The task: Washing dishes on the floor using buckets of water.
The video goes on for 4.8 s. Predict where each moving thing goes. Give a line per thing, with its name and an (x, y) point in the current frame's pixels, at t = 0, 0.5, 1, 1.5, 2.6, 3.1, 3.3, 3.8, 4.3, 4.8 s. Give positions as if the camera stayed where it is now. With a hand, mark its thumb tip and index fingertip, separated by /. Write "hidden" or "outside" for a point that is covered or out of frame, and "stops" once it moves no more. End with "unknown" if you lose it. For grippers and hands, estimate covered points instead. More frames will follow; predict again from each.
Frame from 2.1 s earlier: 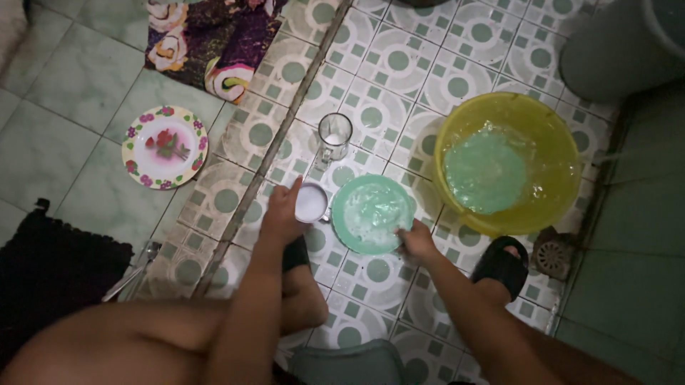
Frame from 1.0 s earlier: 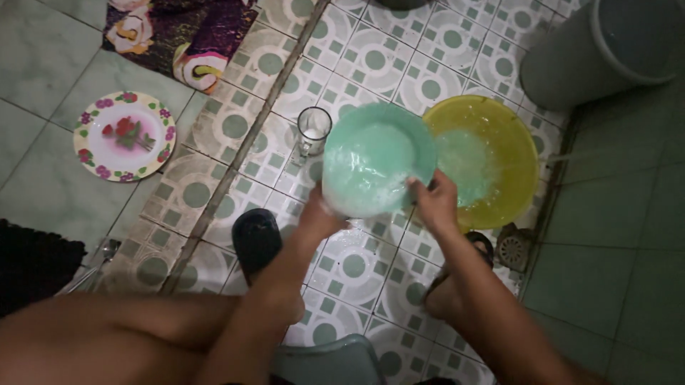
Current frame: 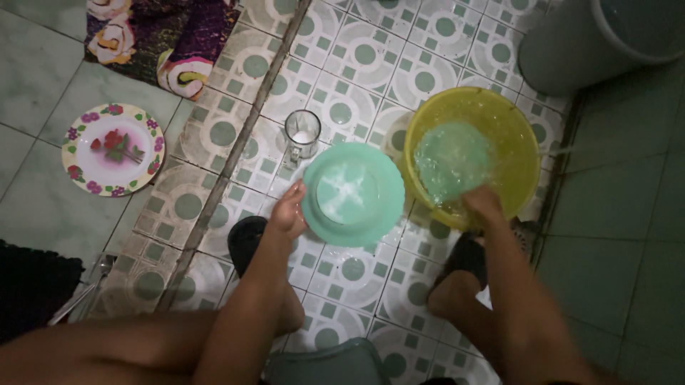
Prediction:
green plastic plate: (352, 194) (350, 182) (351, 184) (351, 193) (350, 175) (350, 174) (357, 168) (481, 124) (472, 153) (473, 156)
left hand: (304, 187)/(314, 175) (314, 173)/(322, 165) (312, 175)/(320, 168) (308, 179)/(317, 170) (319, 195)/(325, 168) (320, 188)/(331, 174) (343, 216)/(348, 194) (340, 178)/(341, 172) (350, 180)/(352, 178) (353, 180)/(355, 180)
right hand: (464, 187)/(467, 192) (399, 151)/(388, 147) (439, 169)/(422, 173) (371, 176)/(388, 152) (402, 175)/(384, 179) (388, 175)/(388, 166) (400, 169)/(403, 145) (510, 149)/(532, 125) (495, 176)/(516, 165) (476, 183)/(489, 170)

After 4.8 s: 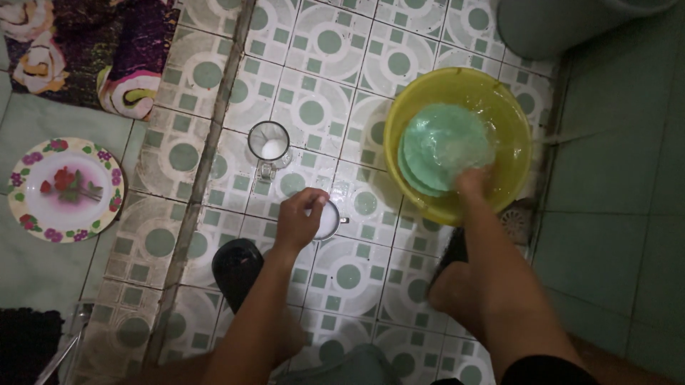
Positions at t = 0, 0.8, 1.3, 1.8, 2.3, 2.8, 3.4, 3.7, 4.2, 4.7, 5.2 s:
green plastic plate: (447, 148) (435, 162) stops
stainless steel mug: (323, 219) (323, 219) (322, 225) (332, 210) (335, 199) (343, 207) (343, 206) (337, 200) (336, 208) (342, 198) (330, 194)
left hand: (322, 198)/(325, 196) (305, 204)/(299, 194) (331, 246)/(313, 203) (305, 202)/(327, 200) (316, 186)/(335, 186) (352, 234)/(328, 190) (352, 229)/(325, 187) (349, 223)/(317, 187) (319, 204)/(328, 202) (350, 224)/(321, 182) (348, 214)/(314, 183)
right hand: (454, 171)/(466, 156) (434, 180)/(434, 170) (414, 177)/(417, 172) (446, 177)/(448, 181) (387, 177)/(383, 177) (390, 188)/(376, 199) (416, 186)/(405, 193) (397, 166)/(395, 157) (438, 182)/(427, 187) (438, 182)/(444, 180) (376, 176)/(371, 161)

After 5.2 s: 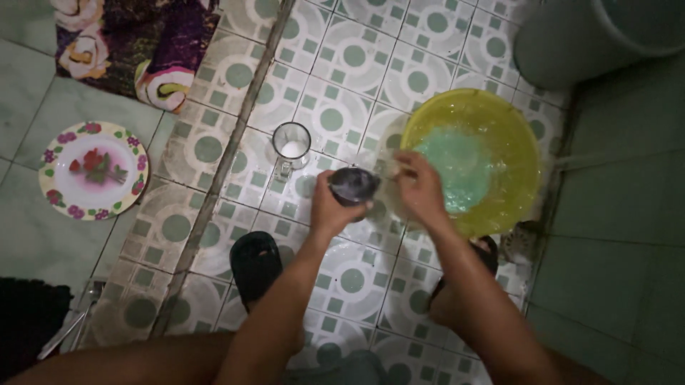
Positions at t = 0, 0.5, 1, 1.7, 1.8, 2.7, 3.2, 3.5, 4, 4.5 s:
stainless steel mug: (351, 186) (344, 196) (359, 194) (360, 190) (359, 190) (416, 157) (458, 160) (454, 151) (470, 136) (418, 148)
left hand: (369, 205)/(340, 172) (325, 180)/(345, 184) (357, 188)/(350, 182) (370, 211)/(349, 169) (367, 212)/(345, 169) (352, 195)/(351, 182) (360, 209)/(354, 197) (361, 209)/(355, 196) (363, 206)/(360, 195) (377, 169)/(376, 152)
right hand: (400, 171)/(397, 156) (461, 195)/(461, 199) (430, 177)/(435, 168) (377, 185)/(370, 170) (387, 194)/(380, 168) (429, 195)/(430, 190) (450, 189)/(451, 183) (457, 173)/(452, 183) (479, 161)/(476, 173) (453, 157)/(452, 175)

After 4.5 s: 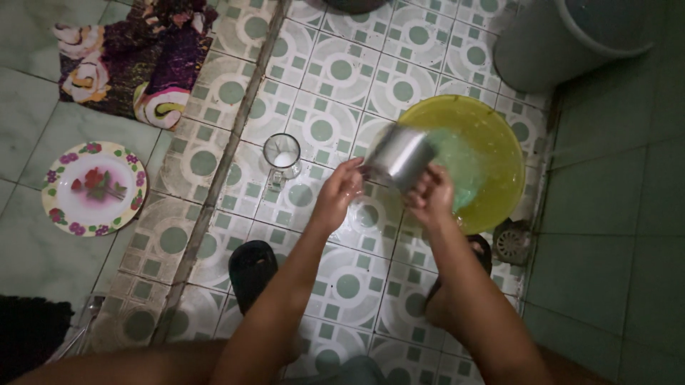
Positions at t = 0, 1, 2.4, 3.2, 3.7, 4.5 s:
stainless steel mug: (399, 157) (285, 196) (52, 276) (62, 268) stops
clear glass mug: (283, 156) (283, 156) (283, 156) (280, 160) (317, 172) (346, 196)
left hand: (361, 178)/(359, 162) (260, 208)/(275, 195) (75, 254)/(42, 310) (282, 180)/(256, 134) (312, 161)/(302, 150) (328, 170)/(347, 175)
right hand: (433, 163)/(433, 180) (412, 136)/(412, 142) (366, 173)/(366, 175) (391, 145)/(391, 148) (430, 174)/(425, 181) (425, 193)/(413, 197)

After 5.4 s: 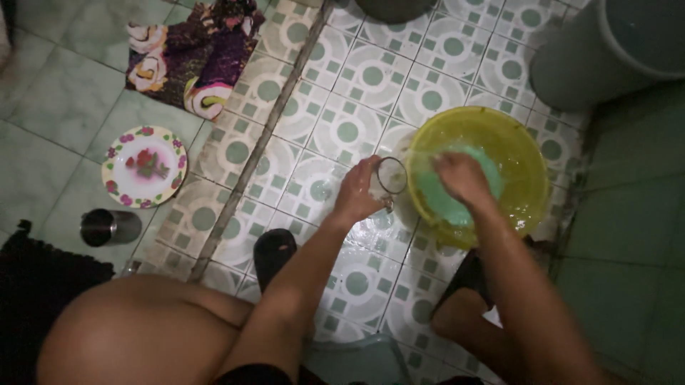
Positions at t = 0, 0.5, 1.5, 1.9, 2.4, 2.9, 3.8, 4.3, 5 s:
clear glass mug: (385, 180) (381, 182) (367, 194) (386, 188) (382, 182) (363, 191) (381, 181) (431, 160) (456, 176)
left hand: (389, 203)/(378, 159) (383, 202)/(375, 160) (360, 179)/(368, 175) (383, 206)/(381, 165) (383, 203)/(376, 162) (372, 191)/(355, 167) (380, 172)/(356, 160) (410, 189)/(401, 165) (394, 187)/(394, 175)
right hand: (436, 167)/(434, 172) (419, 168)/(407, 174) (447, 180)/(446, 180) (408, 175)/(398, 188) (453, 196)/(446, 201) (461, 189)/(462, 189) (384, 184)/(394, 173) (436, 170)/(443, 172) (439, 192)/(445, 194)

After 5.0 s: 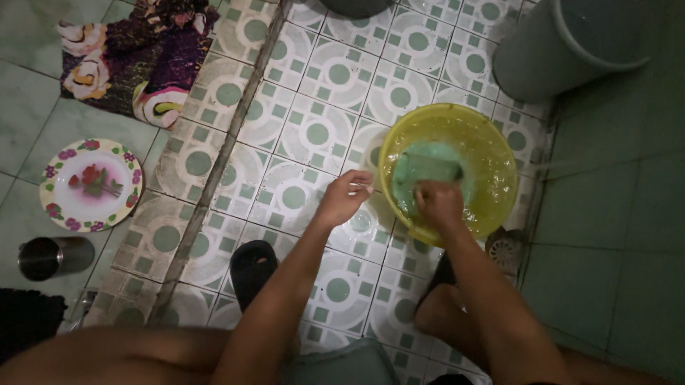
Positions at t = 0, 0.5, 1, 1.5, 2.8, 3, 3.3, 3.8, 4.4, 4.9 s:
clear glass mug: (431, 171) (410, 149) (404, 190) (378, 188) (387, 214) (379, 212) (360, 208) (302, 202) (306, 181) (89, 171)
left hand: (369, 190)/(368, 177) (362, 183)/(362, 176) (361, 195)/(360, 189) (349, 171)/(371, 174) (376, 177)/(393, 187) (366, 172)/(387, 185) (338, 171)/(364, 179) (291, 181)/(304, 161) (308, 202)/(291, 156) (130, 181)/(49, 171)
right hand: (415, 191)/(421, 192) (426, 164)/(431, 174) (378, 203)/(395, 202) (368, 180)/(387, 183) unknown

